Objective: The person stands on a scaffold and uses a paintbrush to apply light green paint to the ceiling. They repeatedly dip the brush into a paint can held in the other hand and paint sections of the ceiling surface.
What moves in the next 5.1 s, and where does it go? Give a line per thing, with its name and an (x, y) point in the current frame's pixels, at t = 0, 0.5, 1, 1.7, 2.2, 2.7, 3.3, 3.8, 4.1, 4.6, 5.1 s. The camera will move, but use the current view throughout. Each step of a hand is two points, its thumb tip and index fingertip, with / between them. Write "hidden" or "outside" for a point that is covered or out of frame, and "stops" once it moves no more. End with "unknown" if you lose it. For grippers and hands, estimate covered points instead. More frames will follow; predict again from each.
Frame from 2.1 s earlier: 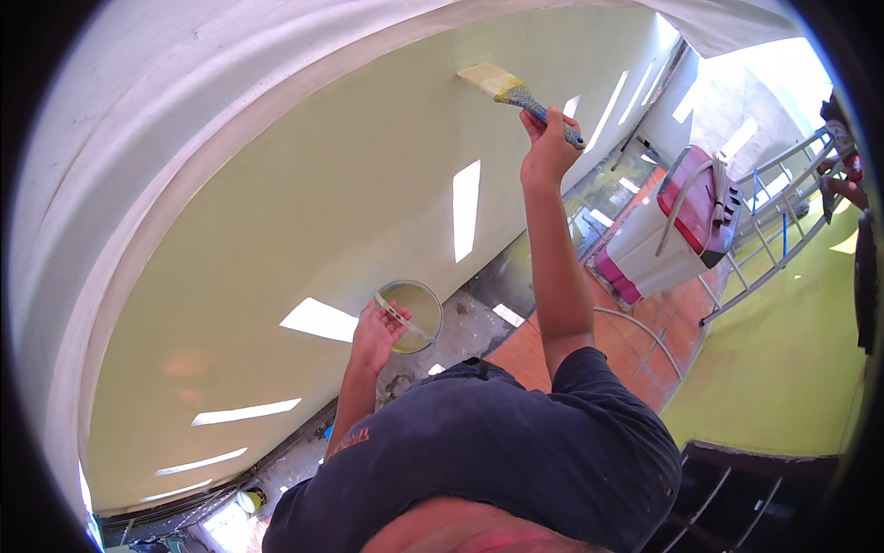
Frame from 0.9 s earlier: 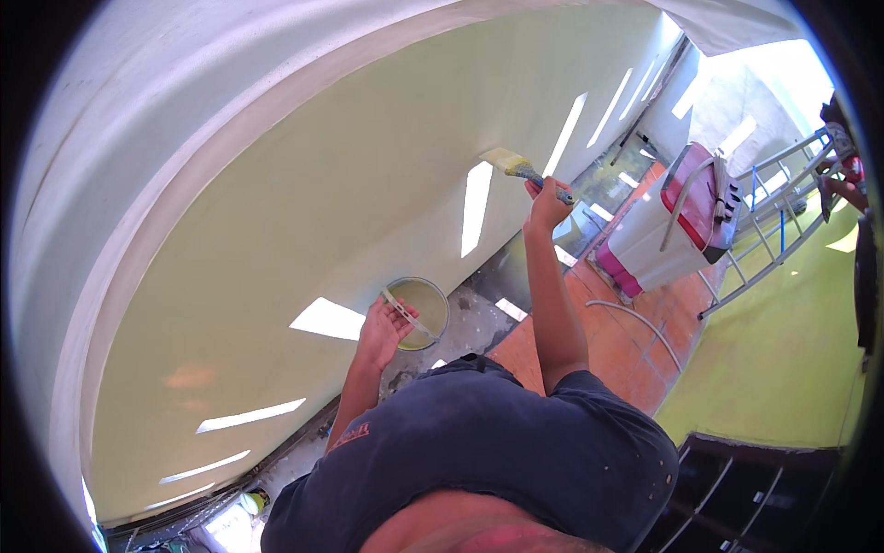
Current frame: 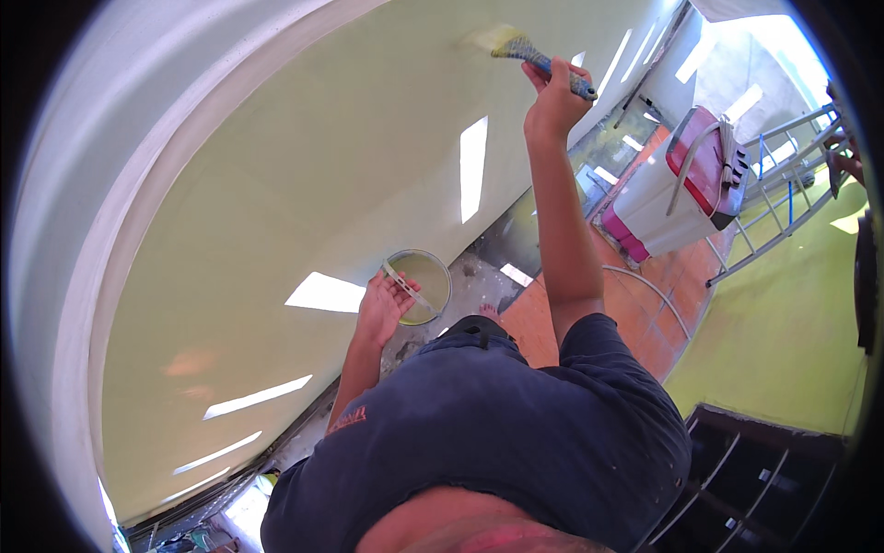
paintbrush with blue-grey handle: (522, 48) (505, 151) (503, 118) (502, 120) (521, 85) (521, 130) (537, 5) (519, 53) (515, 100) (498, 118) (542, 7)
right hand: (554, 67)/(558, 72) (526, 149)/(530, 154) (531, 127)/(534, 133) (531, 130)/(535, 137) (549, 88)/(552, 95) (544, 127)/(548, 133) (583, 26)/(587, 34) (557, 70)/(561, 78) (546, 103)/(549, 109) (528, 129)/(530, 135) (583, 38)/(586, 46)

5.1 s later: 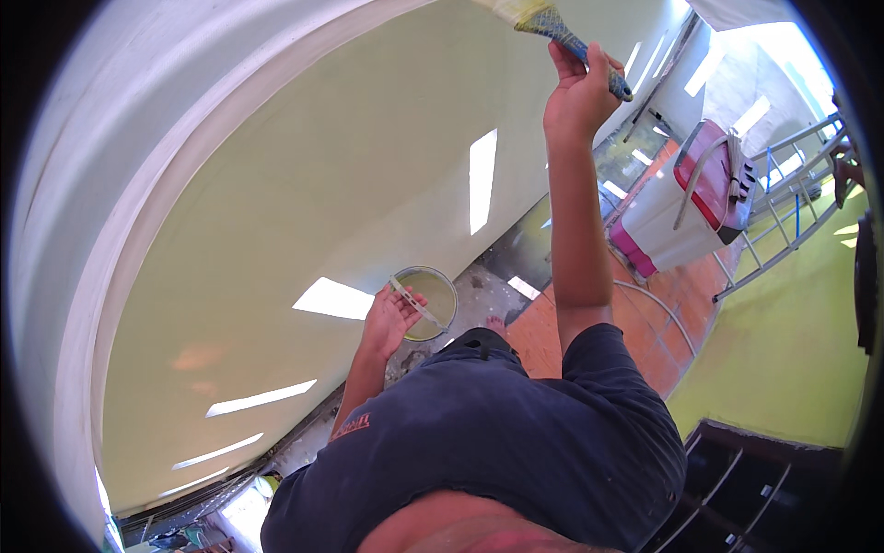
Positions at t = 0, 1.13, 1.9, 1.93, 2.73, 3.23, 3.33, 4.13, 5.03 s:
paintbrush with blue-grey handle: (547, 22) (520, 136) (521, 145) (520, 156) (537, 72) (538, 161) (541, 167) hidden hidden
small paint bucket with handle: (423, 303) (424, 301) (450, 286) (451, 285) (468, 263) (473, 252) (472, 249) (473, 246) (461, 264)
left hand: (386, 285)/(411, 289) (387, 286)/(412, 290) (409, 272)/(433, 276) (411, 269)/(435, 272) (423, 253)/(449, 252) (429, 244)/(455, 246) (428, 241)/(454, 243) (429, 230)/(462, 223) (413, 248)/(451, 236)
right hand: (588, 53)/(591, 61) (547, 146)/(549, 153) (547, 144)/(549, 149) (542, 156)/(544, 161) (570, 86)/(571, 93) (563, 163)/(564, 167) (567, 165)/(568, 168) (461, 247)/(455, 244) (457, 263)/(452, 257)

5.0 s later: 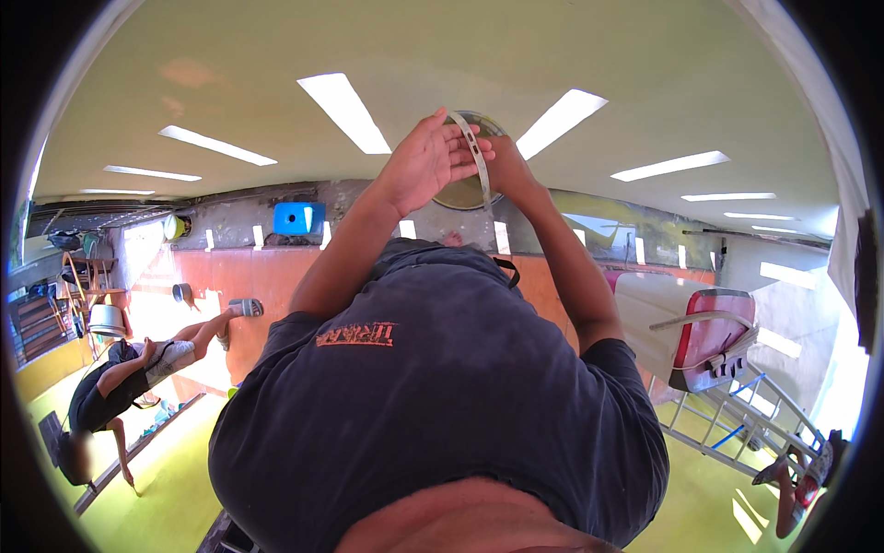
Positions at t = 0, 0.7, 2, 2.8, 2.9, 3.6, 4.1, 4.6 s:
paintbrush with blue-grey handle: hidden (528, 193) (750, 95) (744, 94) (747, 104) (717, 112) (660, 138) (723, 111)
small paint bucket with handle: (466, 160) (445, 181) (485, 182) (491, 162) (488, 159) stops
left hand: (438, 108)/(481, 132) (421, 114)/(468, 148) (444, 133)/(476, 153) (457, 108)/(487, 137) (454, 102)/(487, 132) stops
right hand: (467, 161)/(467, 153) (563, 204)/(563, 199) (751, 144)/(748, 137) (753, 143)/(749, 141) (758, 146)/(755, 144) (736, 153)/(733, 153) (672, 165)/(669, 166) (728, 152)/(726, 149)

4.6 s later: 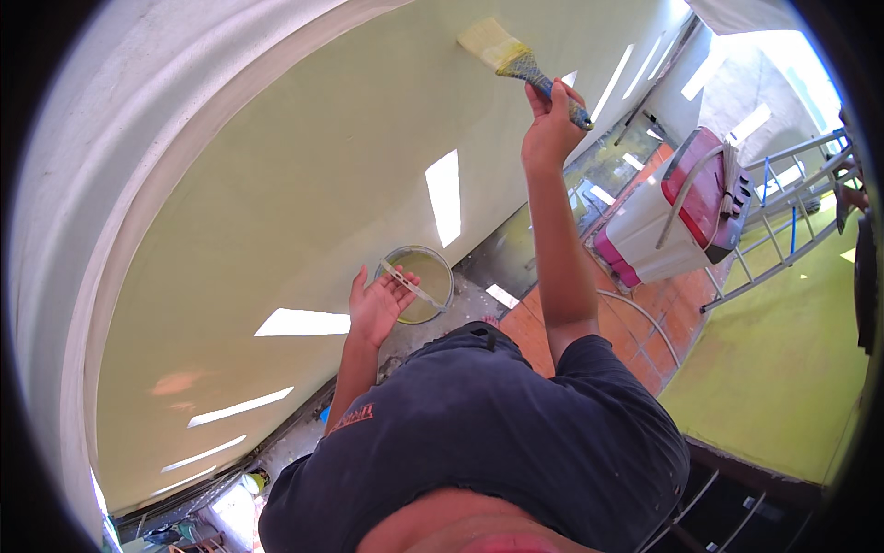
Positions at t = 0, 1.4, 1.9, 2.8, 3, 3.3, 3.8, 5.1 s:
paintbrush with blue-grey handle: (521, 66) (522, 52) (508, 129) (506, 138) (534, 45) (528, 40) (536, 60) (523, 89)
right hand: (556, 92)/(554, 89) (556, 88)/(554, 87) (540, 138)/(540, 140) (537, 133)/(536, 137) (578, 69)/(578, 72) (565, 62)/(567, 67) (575, 77)/(575, 81) (552, 104)/(552, 107)

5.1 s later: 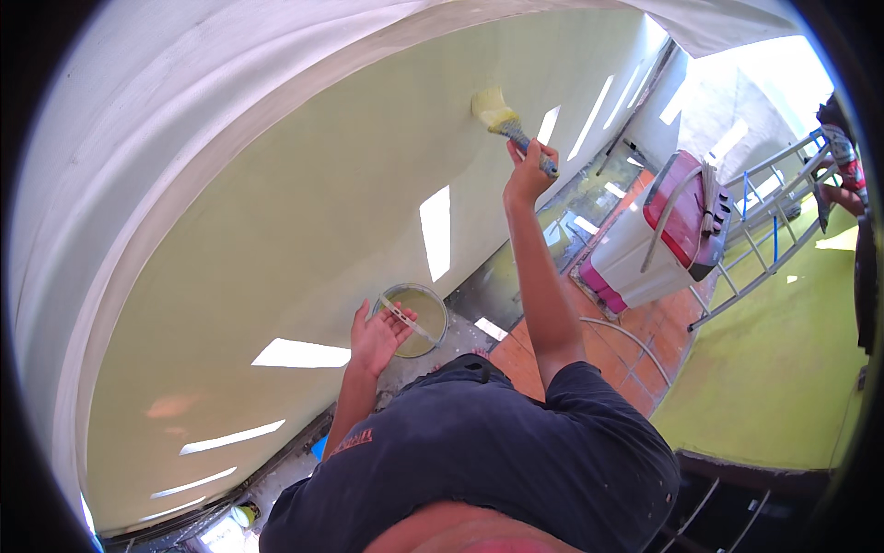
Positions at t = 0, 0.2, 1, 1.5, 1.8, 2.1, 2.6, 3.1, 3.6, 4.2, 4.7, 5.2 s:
paintbrush with blue-grey handle: (510, 129) (508, 175) (510, 169) (489, 170) (492, 195) (548, 68) (520, 133) (495, 153) (502, 59) (491, 137) (508, 164) (532, 60)
small paint bucket with handle: (410, 319) (410, 321) (410, 321) (409, 323) (408, 324) (411, 322) (414, 324) (429, 323) (450, 345) (471, 356) (478, 343) (482, 356)
left hand: (365, 300)/(399, 306) (364, 301)/(398, 307) (363, 304)/(398, 308) (361, 305)/(395, 311) (364, 303)/(398, 310) (365, 303)/(398, 311) (372, 303)/(403, 311) (382, 308)/(414, 312) (403, 339)/(435, 335) (421, 352)/(452, 345) (430, 342)/(462, 336) (433, 348)/(464, 342)
right hand: (537, 142)/(537, 145) (530, 171)/(530, 175) (532, 165)/(533, 169) (516, 179)/(517, 184) (514, 193)/(515, 197) (573, 94)/(576, 97) (547, 137)/(548, 140) (518, 166)/(518, 168) (535, 91)/(532, 96) (520, 143)/(519, 145) (526, 167)/(525, 168) (559, 89)/(557, 88)

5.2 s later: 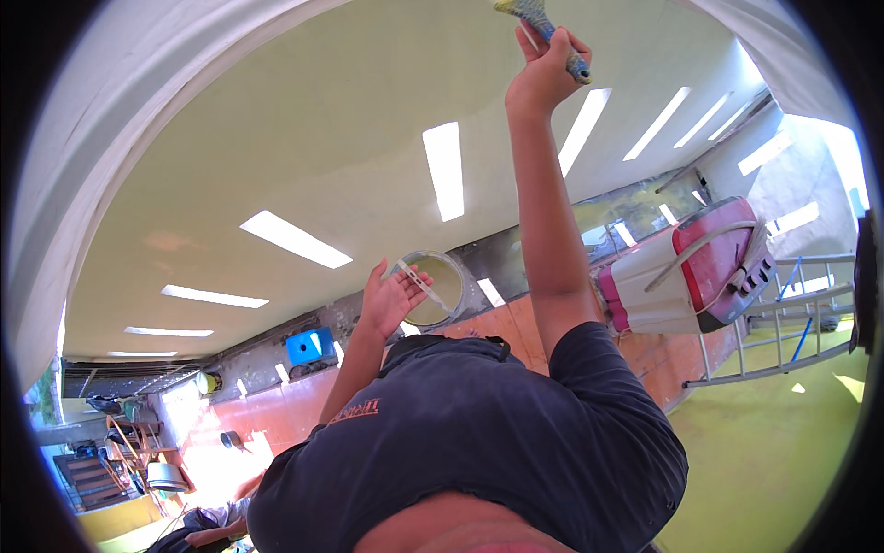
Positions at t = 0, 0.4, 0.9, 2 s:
paintbrush with blue-grey handle: (530, 10) (495, 155) (489, 61) (458, 230)
small paint bucket with handle: (427, 288) (406, 281) (368, 295) (386, 340)
left hand: (382, 259)/(417, 268) (361, 263)/(394, 271) (334, 268)/(363, 277) (360, 331)/(360, 329)
right hand: (554, 42)/(558, 43) (512, 152)/(513, 154) (517, 82)/(524, 83) (489, 227)/(482, 229)

